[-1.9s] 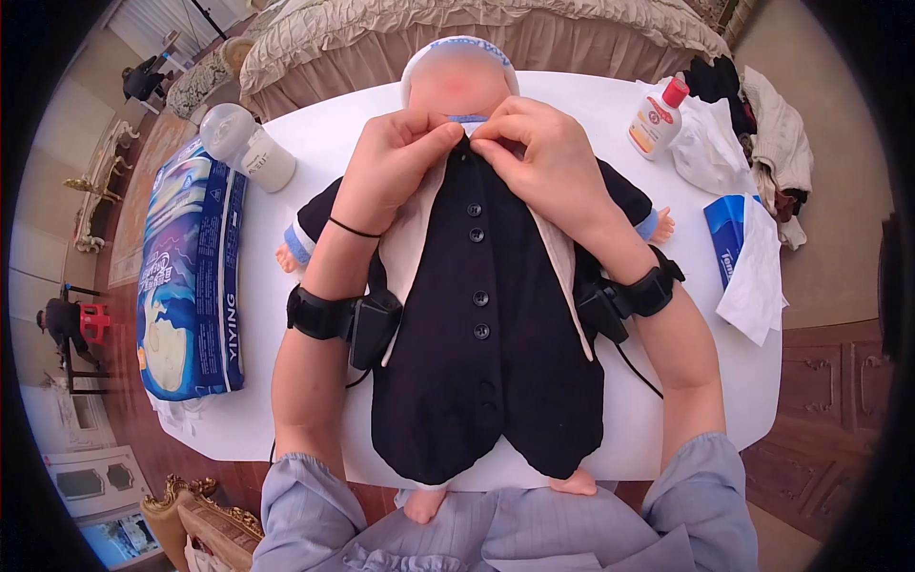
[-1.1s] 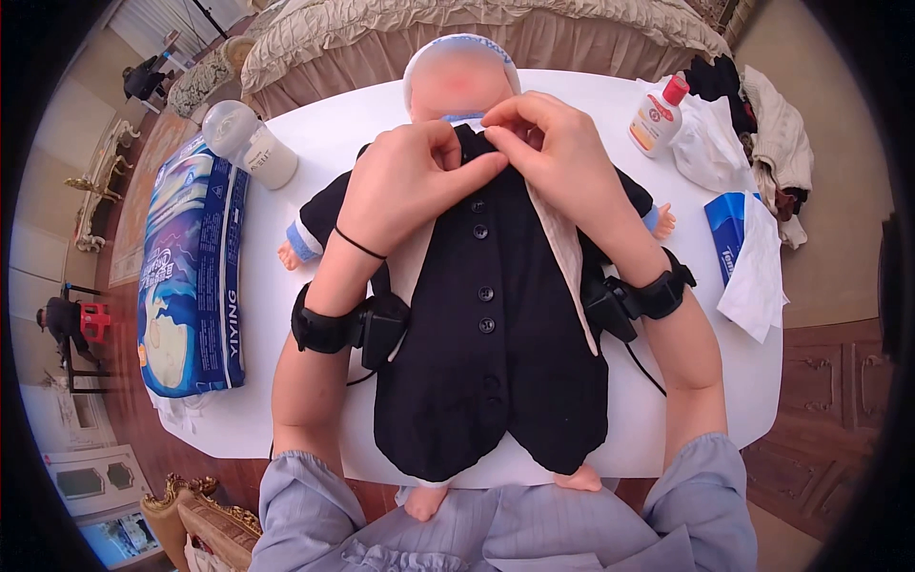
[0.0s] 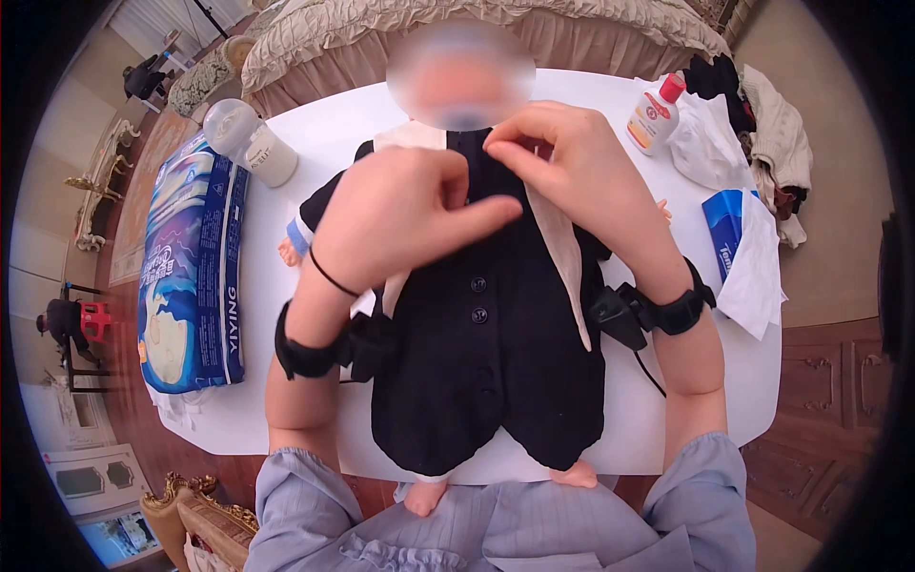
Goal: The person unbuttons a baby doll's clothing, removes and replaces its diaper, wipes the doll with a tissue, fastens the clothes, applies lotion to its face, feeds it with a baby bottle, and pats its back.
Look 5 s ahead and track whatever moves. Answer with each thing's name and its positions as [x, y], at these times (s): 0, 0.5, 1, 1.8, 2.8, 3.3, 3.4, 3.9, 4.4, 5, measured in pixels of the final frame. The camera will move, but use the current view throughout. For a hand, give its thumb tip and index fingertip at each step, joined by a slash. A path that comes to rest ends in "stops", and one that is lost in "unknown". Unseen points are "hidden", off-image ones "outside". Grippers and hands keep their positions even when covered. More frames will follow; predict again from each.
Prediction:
black and cream baby romper: [486, 289] [479, 292] [481, 294] [481, 293] [480, 312] [478, 316] [478, 315] [453, 292] [442, 281] [463, 305]
left hand: [496, 206]/[438, 207] [455, 204]/[448, 212] [456, 201]/[428, 225] [463, 226]/[452, 241] [467, 301]/[452, 303] [461, 297]/[453, 301] [452, 287]/[443, 294] [485, 338]/[454, 346] [468, 349]/[452, 340] [509, 391]/[443, 400]
right hand: [503, 144]/[501, 136] [477, 206]/[481, 196] [490, 201]/[494, 192] [492, 228]/[492, 216] [499, 302]/[495, 276] [494, 300]/[496, 289] [499, 296]/[501, 284] [498, 309]/[496, 286] [497, 338]/[494, 320] [512, 325]/[519, 309]

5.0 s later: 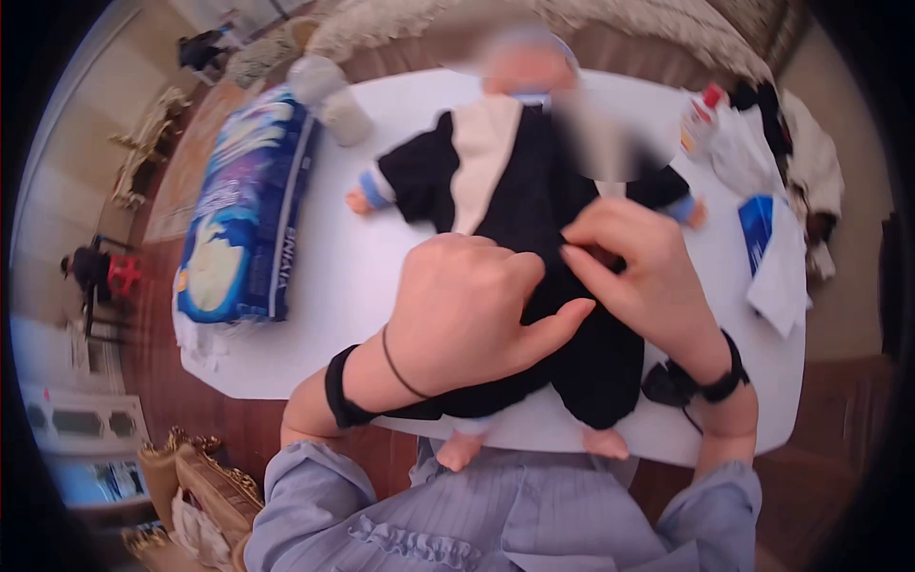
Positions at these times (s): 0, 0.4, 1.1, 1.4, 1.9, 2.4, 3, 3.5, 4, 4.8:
black and cream baby romper: [536, 229] [551, 247] [555, 247] [558, 242] [560, 244] [556, 245] stops
left hand: [569, 315]/[508, 316] [528, 305]/[504, 309] [523, 304]/[487, 313] [555, 361]/[490, 343] [528, 326]/[505, 324] [507, 337]/[486, 338] [518, 342]/[473, 333] [539, 338]/[509, 338] [545, 359]/[525, 336] [541, 332]/[523, 335]
right hand: [576, 254]/[583, 241] [582, 282]/[597, 262] [573, 306]/[580, 294] [570, 299]/[584, 292] [573, 326]/[588, 301] [575, 352]/[578, 338] [566, 342]/[577, 334] [573, 335]/[580, 331] [566, 334]/[579, 325] [571, 334]/[589, 325]

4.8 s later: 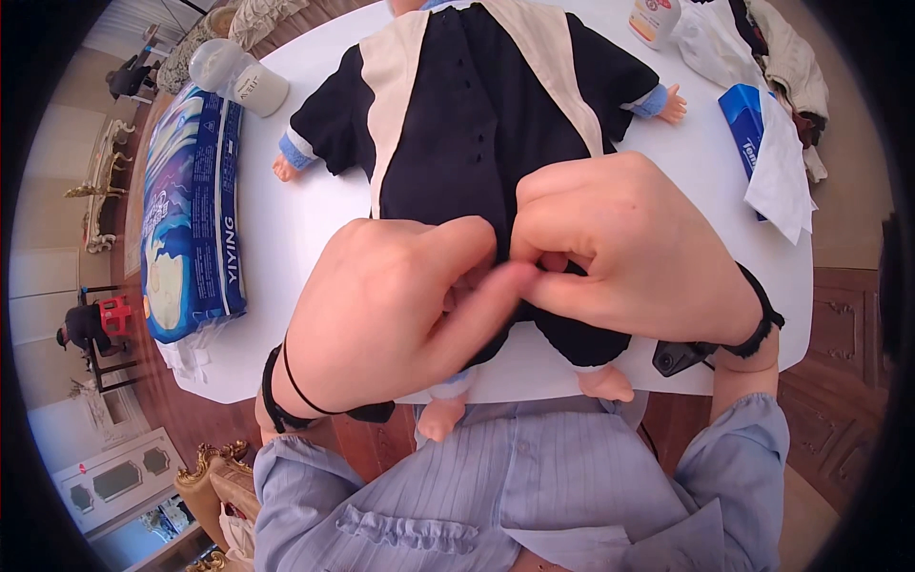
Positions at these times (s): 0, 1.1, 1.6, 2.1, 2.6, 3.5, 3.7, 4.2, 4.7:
black and cream baby romper: [488, 166] [482, 165] [486, 163] [639, 184] [634, 168] [324, 259] stops
white diaper with orange print: hidden hidden hidden [479, 173] [479, 173] [479, 173] [491, 169] [494, 180] [498, 183]
left hand: [489, 274]/[467, 282] [472, 235]/[460, 278] [470, 233]/[429, 263] [259, 226]/[247, 262] [256, 213]/[244, 221] [325, 123]/[310, 124] [413, 105]/[404, 96] [467, 127]/[447, 116] [467, 135]/[451, 112]
right hand: [529, 271]/[549, 256] [513, 254]/[516, 244] [524, 242]/[531, 227] [709, 170]/[725, 161] [715, 186]/[716, 173] [558, 122]/[549, 99] [560, 92]/[586, 92] [548, 105]/[571, 100] [623, 109]/[634, 110]

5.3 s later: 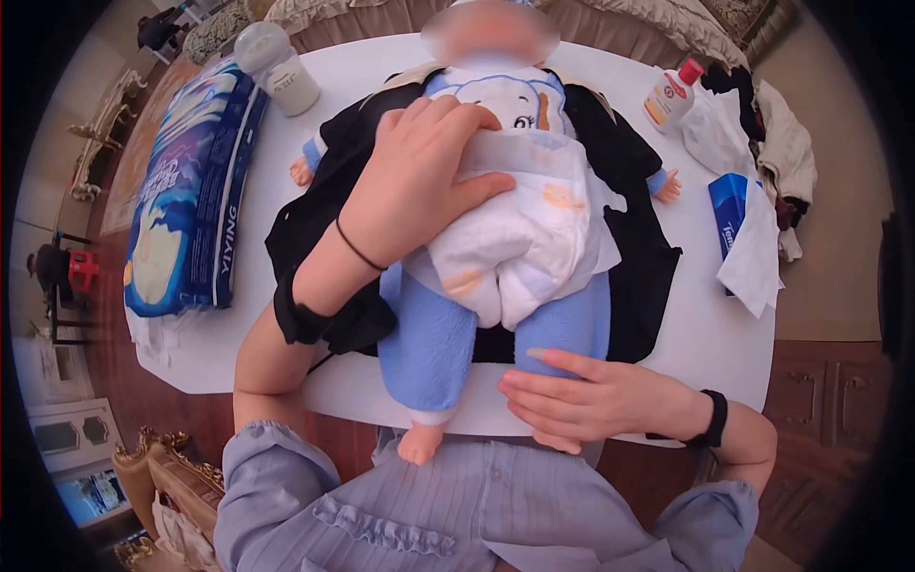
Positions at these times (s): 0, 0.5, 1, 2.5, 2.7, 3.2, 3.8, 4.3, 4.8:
baby doll in blue outfit: [497, 193] [474, 202] [468, 229] [502, 155] [508, 210] [507, 194] [515, 206] stops
white diaper with orange print: [512, 229] [502, 379] [591, 450] [300, 422] [199, 471] [249, 329] [646, 265] [818, 148] [715, 133]
left hand: [489, 180]/[491, 124] [497, 489]/[509, 477] [555, 455]/[563, 419] [93, 476]/[80, 415] [90, 455]/[78, 393] [69, 404]/[57, 329] [662, 151]/[679, 133] [521, 276]/[547, 236] [464, 250]/[485, 219]
right hand: [550, 427]/[523, 393] [747, 413]/[786, 304] [437, 424]/[430, 415] [601, 260]/[609, 177] [498, 484]/[464, 461] [505, 457]/[471, 428] [640, 431]/[566, 398] [833, 147]/[823, 140] [725, 118]/[736, 130]

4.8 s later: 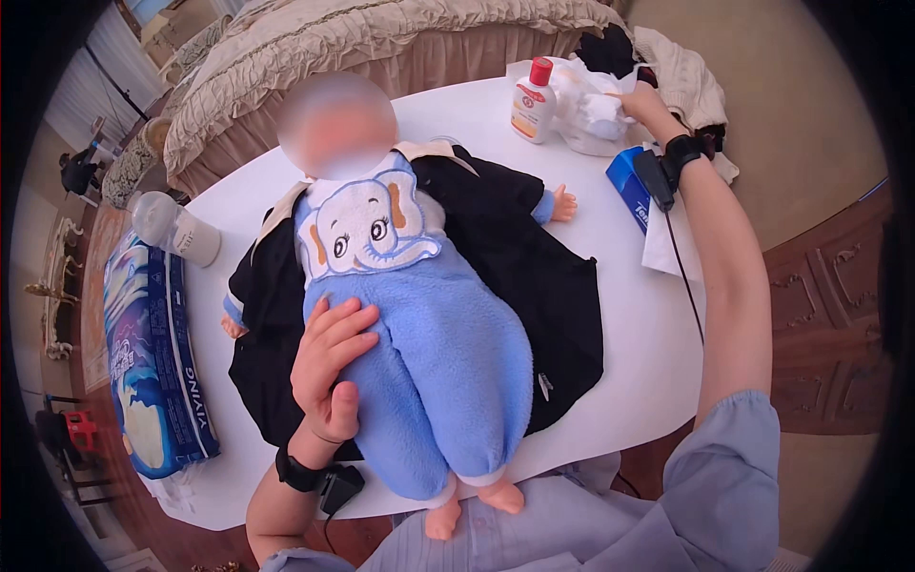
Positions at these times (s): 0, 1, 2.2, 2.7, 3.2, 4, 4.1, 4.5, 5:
baby doll in blue outfit: [400, 300] [409, 313] [392, 382] hidden hidden hidden hidden hidden hidden
white diaper with orange print: [598, 112] [610, 127] stops
white tissue: [663, 240] [681, 210] [646, 273] [429, 358] [440, 370] [449, 373] [460, 402] [491, 349] [481, 313]
left hand: [352, 382]/[370, 336] [423, 508]/[436, 477] [289, 555]/outside unknown
right hand: [602, 91]/[619, 96] [691, 255]/[684, 230] [622, 303]/[627, 259] [446, 351]/[410, 341] [461, 345]/[423, 342] [481, 353]/[444, 357] [498, 384]/[456, 390] [513, 324]/[492, 312] [476, 303]/[461, 308]

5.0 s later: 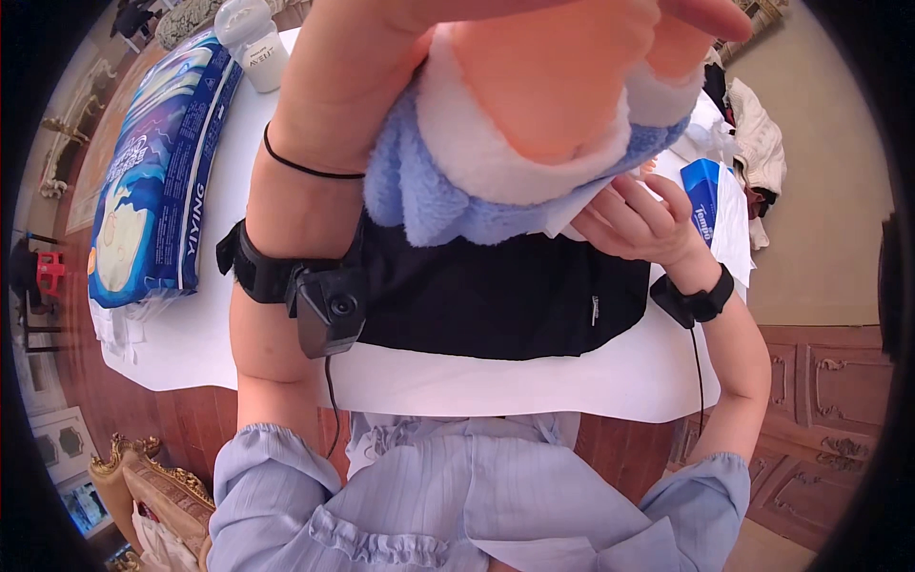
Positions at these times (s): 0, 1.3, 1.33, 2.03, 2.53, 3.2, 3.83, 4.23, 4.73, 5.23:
baby doll in blue outfit: hidden hidden hidden hidden [482, 145] [561, 185] [482, 179] [440, 201] stops
white tissue: [575, 217] [497, 261] [498, 264] [502, 273] [511, 237] [762, 230] hidden hidden hidden hidden
folded white diaper: [122, 329] [122, 329] [122, 329] [122, 329] [122, 329] [122, 329] [122, 329] [122, 329] [110, 314] [71, 343]
right hand: [580, 204]/[570, 199] [550, 253]/[531, 245] [551, 257]/[531, 249] [553, 281]/[546, 259] [553, 259]/[549, 241] [760, 256]/[759, 227] [751, 242]/[758, 190] [560, 278]/[538, 223] [564, 278]/[529, 235] [556, 282]/[525, 235]

